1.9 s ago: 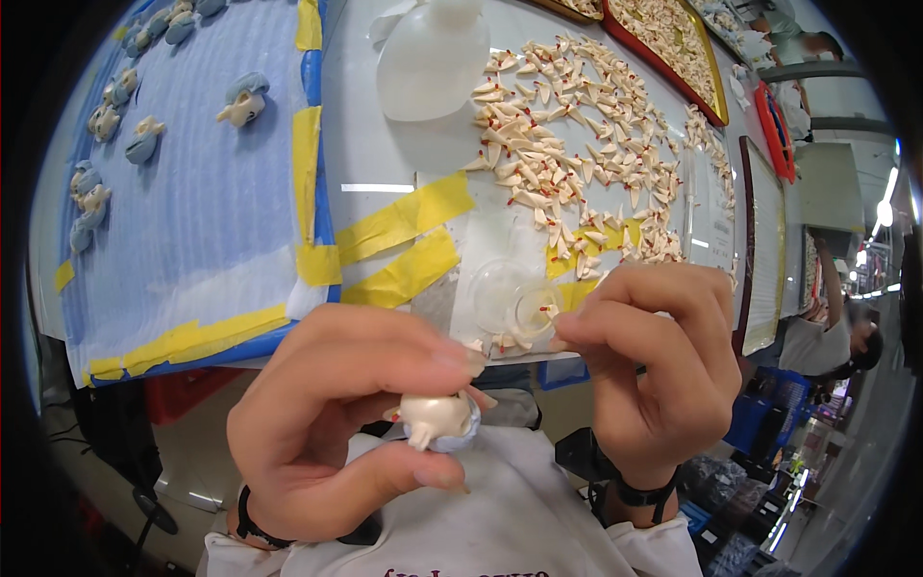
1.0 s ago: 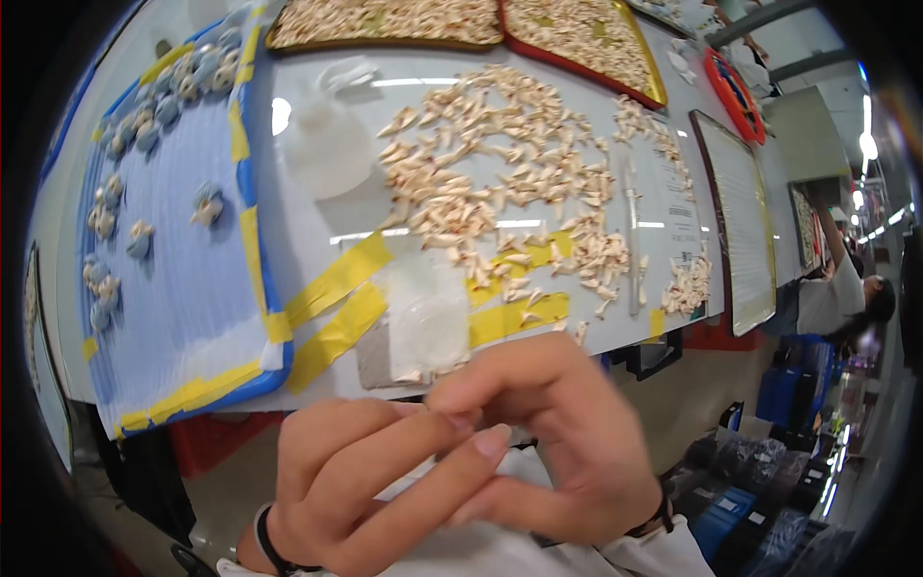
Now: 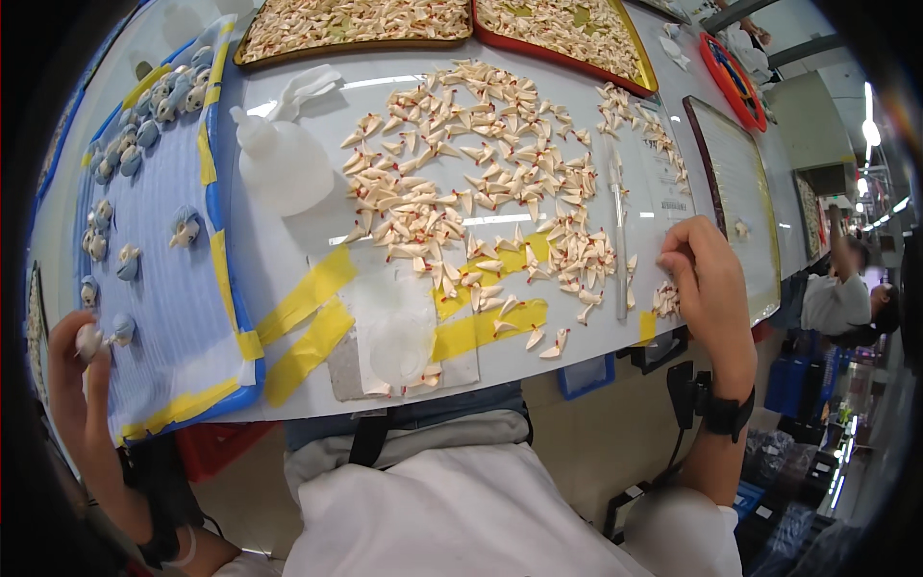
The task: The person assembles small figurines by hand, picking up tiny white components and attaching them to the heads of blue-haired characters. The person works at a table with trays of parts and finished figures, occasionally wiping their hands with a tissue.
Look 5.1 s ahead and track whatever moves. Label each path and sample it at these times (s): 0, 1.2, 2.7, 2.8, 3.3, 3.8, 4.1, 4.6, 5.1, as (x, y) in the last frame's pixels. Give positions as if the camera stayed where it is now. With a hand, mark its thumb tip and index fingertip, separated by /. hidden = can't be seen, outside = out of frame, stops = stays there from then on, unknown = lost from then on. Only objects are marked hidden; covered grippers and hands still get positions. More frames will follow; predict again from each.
blue-haired figurine head: (88, 342) (422, 456) (455, 469) (374, 458) (359, 445) (346, 435) (376, 442) (418, 453) (430, 458)
small cream pointed ear: hidden (461, 333) (385, 503) (315, 470) (304, 454) (281, 457) (300, 475) (294, 471) (288, 466)
small cream pointed ear: hidden hidden hidden hidden (534, 242) (604, 394) (543, 350) (431, 351) (421, 481)
left hand: (94, 362)/(81, 326) (351, 520)/(311, 456) (390, 508)/(333, 458) (360, 503)/(283, 423) (334, 476)/(268, 420) (318, 502)/(270, 417) (342, 513)/(299, 443) (370, 524)/(331, 492) (335, 536)/(305, 434)
right hand: (674, 253)/(677, 246) (485, 341)/(481, 312) (434, 445)/(454, 435) (545, 310)/(567, 265) (555, 241)/(555, 228) (617, 386)/(621, 354) (538, 358)/(556, 335) (486, 377)/(456, 351) (424, 479)/(445, 476)

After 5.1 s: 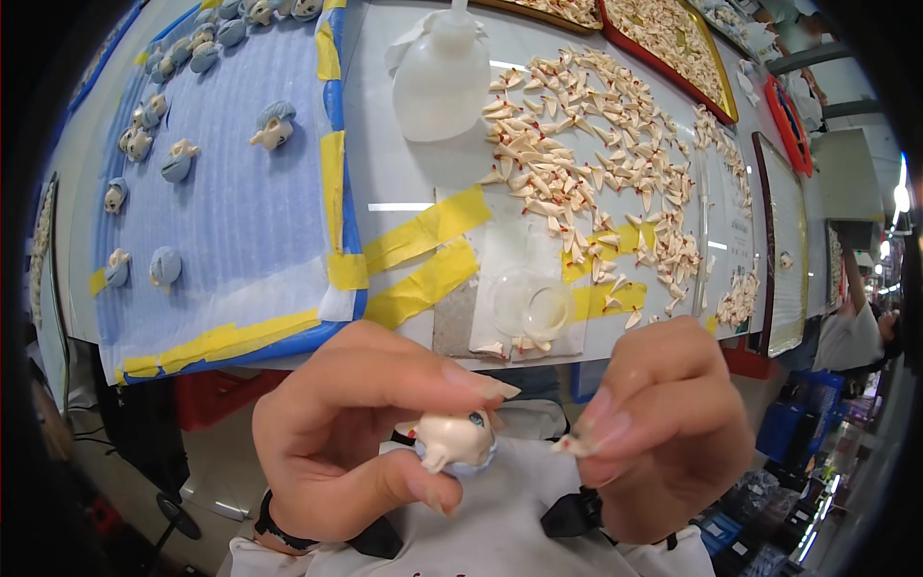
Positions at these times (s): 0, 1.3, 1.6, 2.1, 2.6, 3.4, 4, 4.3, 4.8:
blue-haired figurine head: (457, 439) hidden (801, 288) stops
blue-haired figurine head: (117, 268) hidden (109, 268) (103, 293) (434, 414) (454, 420) (507, 451) (494, 441) (377, 403)
blue-haired figurine head: (166, 265) (166, 265) (141, 240) (150, 226) stops
small cream pointed ear: hidden hidden hidden hidden (712, 319) (545, 310) (529, 473) (510, 458) (363, 443)
left hand: (470, 520)/(434, 388) (122, 288)/(122, 252) (113, 269)/(109, 248) (99, 311)/(94, 263) (441, 475)/(399, 388) (464, 480)/(454, 407) (518, 499)/(501, 425) (508, 481)/(484, 416) (441, 483)/(314, 352)
right hand: (567, 445)/(609, 436) (790, 301)/(801, 278) (741, 288)/(746, 277) (752, 264)/(757, 255) (723, 319)/(728, 301) (599, 307)/(587, 286) (552, 454)/(553, 475) (546, 439)/(556, 452) (643, 288)/(653, 274)

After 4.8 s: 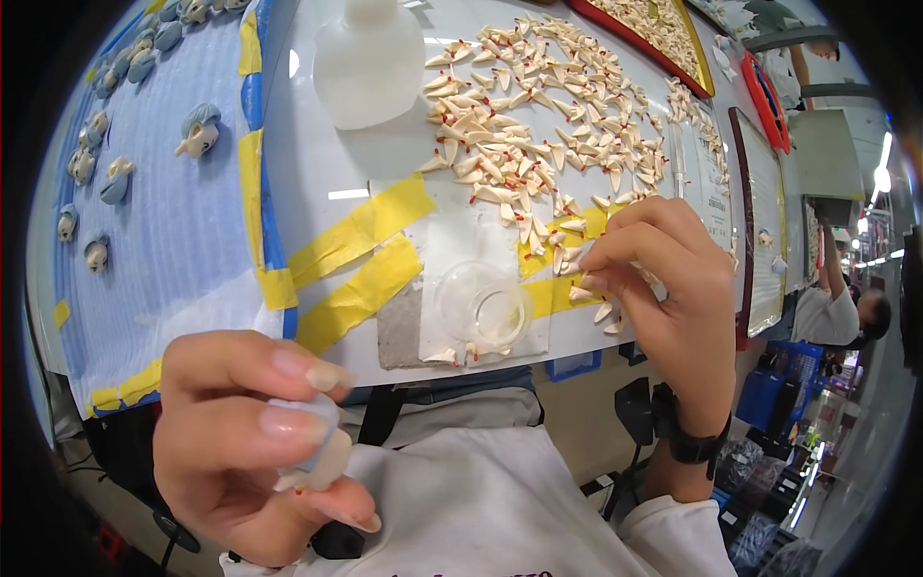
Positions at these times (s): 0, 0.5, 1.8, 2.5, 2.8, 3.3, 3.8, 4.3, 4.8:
blue-haired figurine head: (309, 441) (365, 445) (361, 447) (371, 447) (357, 438) (363, 442) (364, 439) (365, 437) (342, 442)
small cream pointed ear: (306, 477) (379, 449) hidden hidden hidden hidden hidden hidden hidden
small cream pointed ear: hidden hidden (544, 299) (676, 217) (714, 236) (721, 289) hidden hidden hidden
left hand: (392, 514)/(248, 383) (431, 565)/(349, 452) (413, 531)/(352, 418) (418, 516)/(362, 415) (413, 509)/(351, 400) (413, 506)/(345, 398) (406, 492)/(353, 407) (410, 503)/(341, 398) (386, 500)/(318, 402)
right hand: (612, 276)/(623, 261) (651, 288)/(650, 264) (570, 298)/(581, 290) (680, 230)/(691, 208) (723, 236)/(731, 224) (727, 291)/(723, 276) (705, 278)/(714, 245) (667, 276)/(673, 263) (715, 271)/(724, 250)

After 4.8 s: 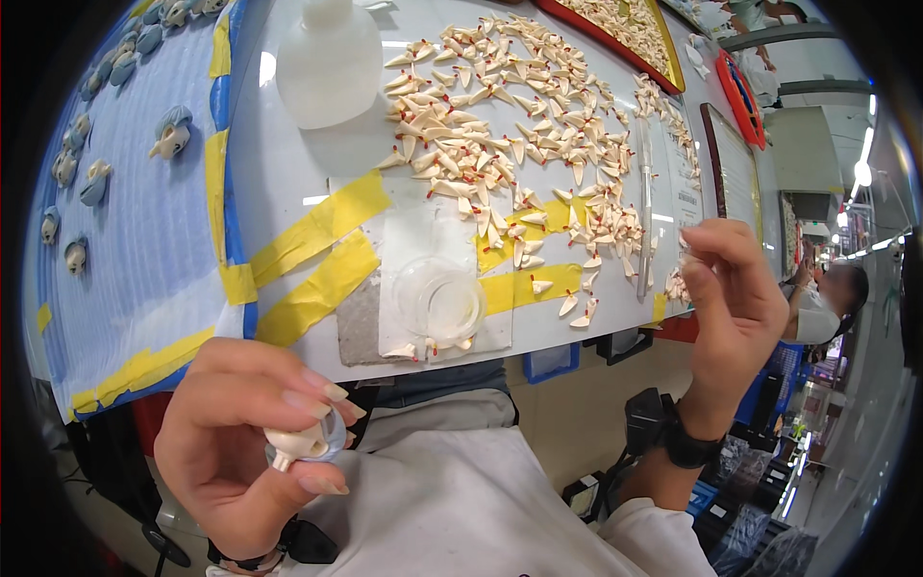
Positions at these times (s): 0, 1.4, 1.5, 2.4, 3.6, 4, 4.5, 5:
blue-haired figurine head: (306, 434) (399, 456) (399, 466) (490, 451) (455, 462) (449, 460) (753, 280) hidden
small cream pointed ear: hidden (423, 460) (421, 472) (526, 441) (482, 464) (472, 464) hidden hidden
left hand: (349, 493)/(283, 396) (436, 508)/(385, 414) (436, 522)/(382, 425) (507, 466)/(510, 419) (468, 468)/(435, 429) (466, 477)/(437, 430) (88, 324)/(62, 255) (75, 278)/(81, 244)
right hand: (685, 263)/(693, 242) (444, 435)/(448, 466) (447, 441)/(444, 465) (512, 494)/(544, 384) (501, 436)/(520, 458) (487, 464)/(517, 441) (741, 279)/(748, 259) (695, 260)/(699, 246)

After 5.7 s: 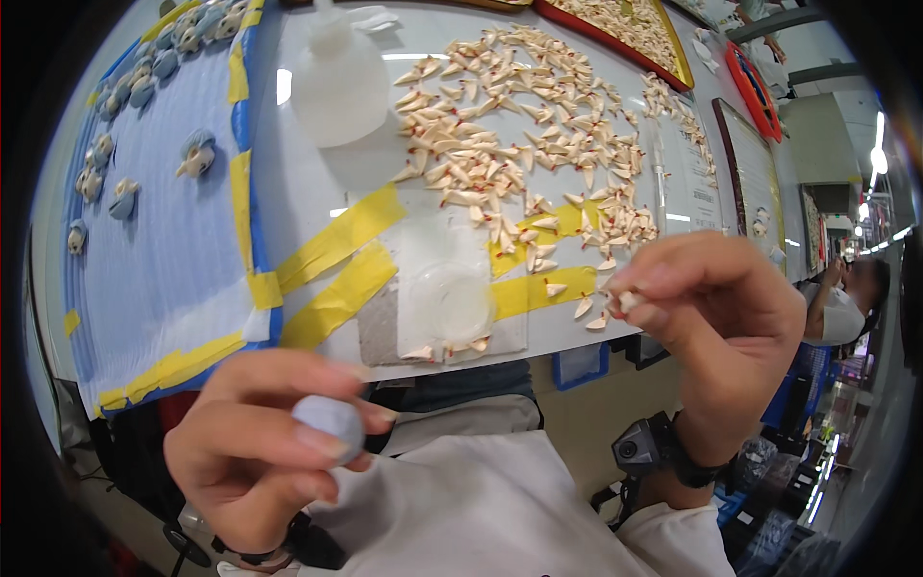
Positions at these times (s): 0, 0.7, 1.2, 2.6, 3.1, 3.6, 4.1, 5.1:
blue-haired figurine head: (327, 428) (369, 452) (436, 476) (352, 427) (346, 415) (376, 447) (413, 450) hidden
blue-haired figurine head: (123, 199) (123, 199) (123, 199) (123, 199) (123, 199) (123, 199) (123, 199) (123, 234)
small cream pointed ear: (629, 300) (465, 299) (458, 490) (314, 433) (307, 399) hidden hidden hidden
small cream pointed ear: hidden hidden hidden hidden (520, 304) (499, 349) (434, 454) hidden
left hand: (346, 516)/(307, 426) (425, 514)/(371, 414) (460, 510)/(417, 444) (415, 513)/(324, 382) (410, 502)/(353, 447) (424, 531)/(360, 410) (454, 519)/(384, 414) (120, 255)/(120, 223)
right hand: (646, 297)/(662, 283) (507, 310)/(508, 284) (454, 481)/(488, 480) (670, 293)/(663, 266) (535, 316)/(553, 296) (510, 356)/(519, 349) (461, 442)/(465, 469) (734, 256)/(741, 224)

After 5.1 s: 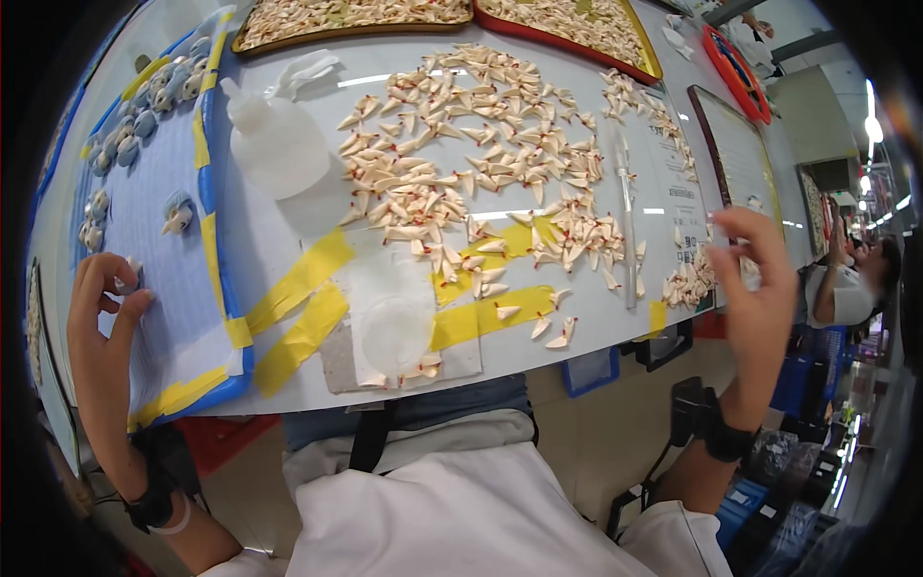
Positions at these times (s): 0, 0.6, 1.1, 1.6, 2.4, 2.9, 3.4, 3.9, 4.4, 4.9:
blue-haired figurine head: (127, 277) (222, 458) (294, 445) (327, 450) (380, 468) (270, 440) (315, 459) (296, 443) (318, 455) (321, 464)
small cream pointed ear: hidden (693, 276) (587, 319) (417, 346) (395, 476) (282, 464) (325, 477) (309, 459) (332, 469) (336, 475)
small cream pointed ear: hidden hidden hidden hidden hidden (564, 342) (587, 345) (609, 308) hidden hidden
left hand: (126, 296)/(123, 267) (218, 506)/(186, 449) (330, 508)/(297, 426) (369, 522)/(331, 423) (438, 518)/(369, 446) (340, 523)/(268, 401) (382, 538)/(311, 421) (364, 521)/(298, 409) (380, 514)/(321, 420) (388, 525)/(327, 429)
right hand: (722, 257)/(726, 222) (698, 275)/(704, 261) (581, 327)/(603, 302) (472, 325)/(440, 309) (420, 454)/(405, 472) (585, 357)/(588, 336) (604, 340)/(602, 330) (621, 308)/(620, 284) (609, 351)/(616, 325) (715, 341)/(730, 326)

